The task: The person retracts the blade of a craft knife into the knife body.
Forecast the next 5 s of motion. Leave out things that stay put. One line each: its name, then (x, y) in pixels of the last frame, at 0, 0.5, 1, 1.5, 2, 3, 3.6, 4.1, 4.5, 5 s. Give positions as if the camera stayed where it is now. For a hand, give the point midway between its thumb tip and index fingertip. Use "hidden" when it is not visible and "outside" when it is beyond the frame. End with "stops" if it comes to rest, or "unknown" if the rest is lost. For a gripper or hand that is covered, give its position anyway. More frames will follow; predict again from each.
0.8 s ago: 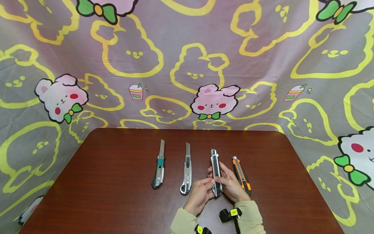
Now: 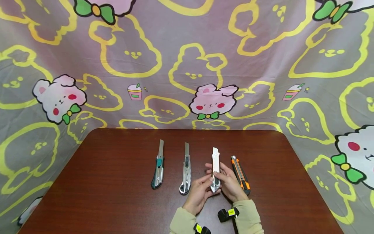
right hand: (212, 168) (209, 170) (208, 172) (208, 172) (208, 172) (216, 164) (218, 164) stops

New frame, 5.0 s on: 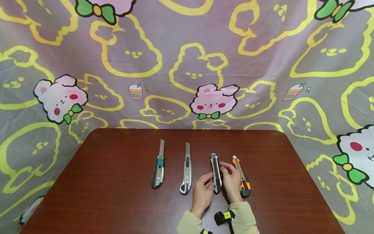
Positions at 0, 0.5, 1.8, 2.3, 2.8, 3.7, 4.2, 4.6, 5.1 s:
silver craft knife with rounded end: (187, 172) (187, 172) (187, 174) (188, 171) (188, 171) (188, 177) (192, 184) stops
left hand: (214, 179) (213, 178) (185, 174) (188, 179) (188, 180) (191, 179) (195, 184) stops
right hand: (221, 165) (222, 165) (217, 165) (195, 170) (191, 171) (193, 167) (190, 168) stops

